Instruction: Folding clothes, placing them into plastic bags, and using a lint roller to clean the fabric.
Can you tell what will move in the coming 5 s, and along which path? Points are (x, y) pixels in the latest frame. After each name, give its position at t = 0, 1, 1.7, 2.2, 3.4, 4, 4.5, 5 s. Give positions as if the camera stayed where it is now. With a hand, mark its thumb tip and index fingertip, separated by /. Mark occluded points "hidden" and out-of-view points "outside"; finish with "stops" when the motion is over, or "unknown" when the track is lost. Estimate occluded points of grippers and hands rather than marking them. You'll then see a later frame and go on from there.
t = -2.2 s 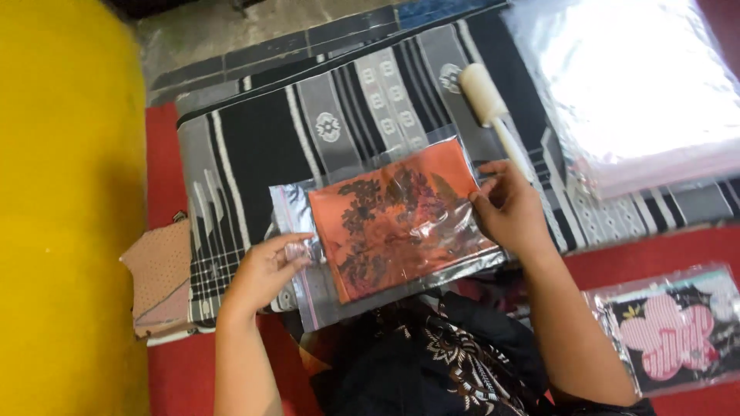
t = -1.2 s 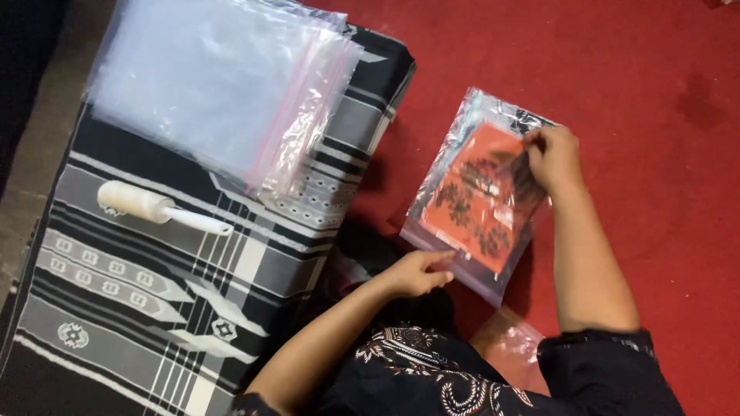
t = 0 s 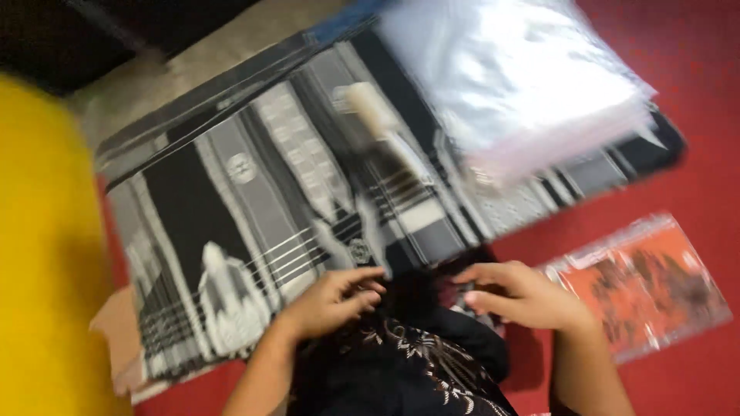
peach polka-dot patterned scarf: (118, 333) (118, 333) (118, 333) (286, 115) (340, 126) (357, 147) (373, 195) (415, 175)
left hand: (371, 301)/(382, 273) (397, 203)/(376, 174) (302, 192)/(297, 161) (341, 192)/(336, 175) (367, 188)/(364, 180) (358, 177)/(358, 173) (360, 176)/(364, 172) (378, 179)/(387, 163)
right hand: (472, 300)/(459, 288) (417, 195)/(432, 163) (375, 186)/(373, 157) (350, 142)/(357, 139) (397, 162)/(395, 154) (409, 152)/(403, 146) (388, 212)/(387, 172) (488, 146)/(472, 139)

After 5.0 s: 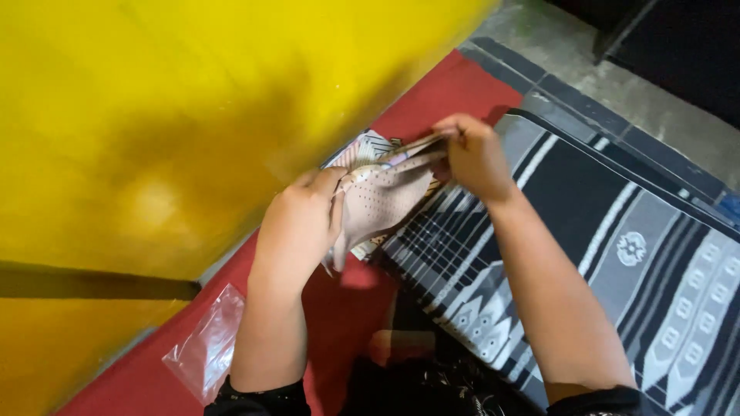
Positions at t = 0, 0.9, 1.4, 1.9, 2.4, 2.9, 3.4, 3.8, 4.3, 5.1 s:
peach polka-dot patterned scarf: (382, 196) (549, 258) (649, 287) (625, 270) (649, 277) (659, 279) (634, 275) (685, 288) (683, 274) (625, 264)
left hand: (336, 199)/(343, 178) (554, 307)/(569, 298) (483, 268)/(489, 257) (479, 285)/(476, 257) (453, 255)/(479, 234) (460, 250)/(483, 230) (446, 233)/(468, 187) (448, 218)/(462, 182) (454, 218)/(468, 189) (445, 225)/(456, 198)
right hand: (445, 138)/(427, 133) (566, 204)/(572, 183) (596, 307)/(579, 285) (571, 304)/(562, 298) (583, 291)/(570, 304) (548, 303)/(564, 288) (563, 284)/(575, 276) (521, 270)/(526, 267) (466, 231)/(474, 223) (449, 239)/(456, 223)

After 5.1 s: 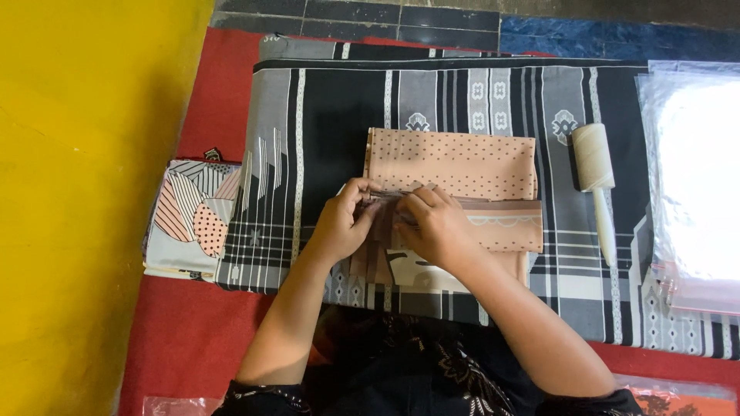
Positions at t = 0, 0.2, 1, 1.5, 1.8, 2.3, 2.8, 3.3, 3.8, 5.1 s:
peach polka-dot patterned scarf: (451, 206) (456, 207) (456, 210) (457, 210) (458, 209) (458, 209) (457, 212) (455, 192) (449, 170) (451, 167)
left hand: (382, 214)/(383, 184) (376, 222)/(377, 192) (381, 219)/(377, 196) (388, 222)/(391, 190) (383, 210)/(388, 191) (389, 212)/(394, 190) (393, 231)/(394, 187) (380, 97)/(389, 64) (391, 276)/(383, 246) (363, 256)/(368, 249)
right hand: (398, 225)/(398, 208) (401, 221)/(403, 205) (412, 244)/(416, 255) (403, 227)/(402, 219) (401, 235)/(403, 230) (398, 221)/(401, 213) (470, 241)/(497, 182) (562, 97)/(568, 110) (494, 275)/(517, 247) (508, 291)/(510, 270)

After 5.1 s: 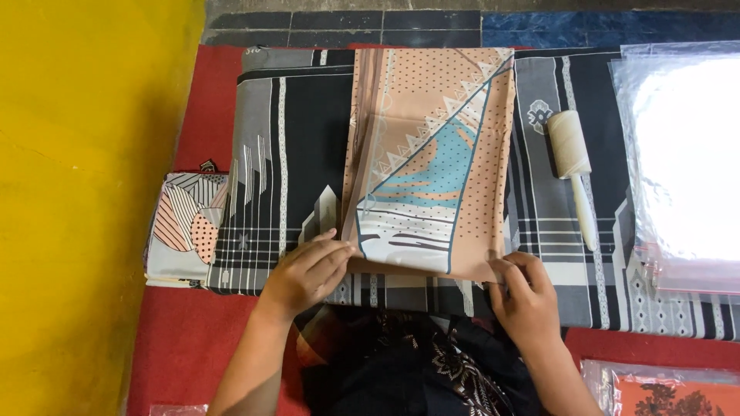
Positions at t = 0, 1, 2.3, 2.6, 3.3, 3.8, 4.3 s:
peach polka-dot patterned scarf: (430, 164) (431, 167) (430, 162) (435, 145) outside (418, 137) (422, 168)
left hand: (348, 257)/(351, 249) (349, 267)/(357, 258) (348, 254)/(349, 250) (336, 218)/(340, 211) outside (319, 225)/(333, 205) (336, 266)/(352, 259)
right hand: (495, 284)/(495, 263) (499, 283)/(492, 272) (496, 277)/(503, 266) (542, 230)/(548, 237) outside (517, 225)/(512, 216) (509, 270)/(512, 279)

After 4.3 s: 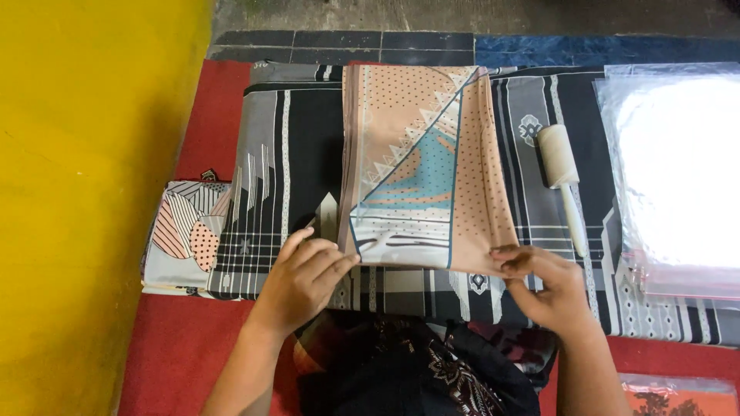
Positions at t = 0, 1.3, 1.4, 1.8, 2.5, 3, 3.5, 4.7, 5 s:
white lint roller: (563, 183) (563, 183) (563, 183) (564, 179) (498, 186) (491, 219) (479, 194) (404, 170) (408, 125)
left hand: (338, 264)/(354, 257) (409, 291)/(401, 242) (409, 292)/(402, 241) (490, 315)/(506, 277) (481, 331)/(499, 284) (480, 337)/(504, 289) (486, 330)/(517, 293) (468, 339)/(504, 304) (468, 340)/(504, 305)
right hand: (505, 270)/(507, 278) (436, 284)/(440, 239) (442, 284)/(446, 239) (570, 232)/(581, 217) (525, 204)/(518, 189) (522, 231)/(508, 219) (502, 215)/(493, 197) (432, 177)/(424, 172) (435, 138)/(427, 128)

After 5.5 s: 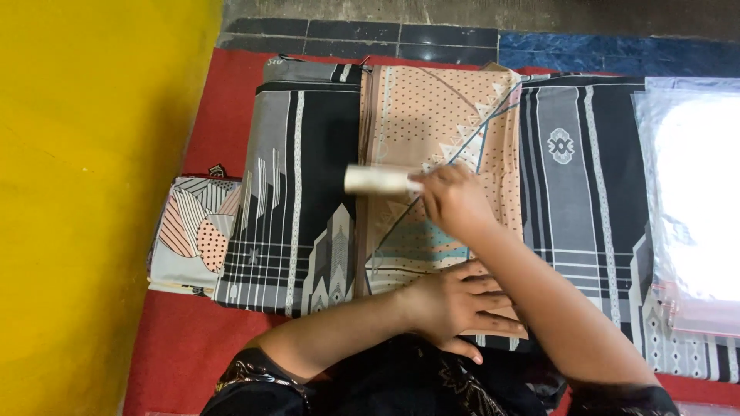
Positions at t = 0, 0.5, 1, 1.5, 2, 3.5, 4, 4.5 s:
white lint roller: (397, 181) (454, 230) (476, 143) (517, 223) (536, 213) (509, 291) (505, 318) (502, 324)
left hand: (481, 362)/(525, 329) (479, 363)/(518, 328) (474, 362)/(517, 326) (463, 369)/(515, 327) (475, 276)/(482, 270) (485, 198)/(498, 167) stops
right hand: (425, 187)/(418, 178) (487, 240)/(475, 229) (499, 158)/(494, 146) (549, 239)/(537, 225) (559, 238)/(554, 217) (543, 306)/(523, 288) (536, 329)/(517, 314) (537, 335)/(515, 319)

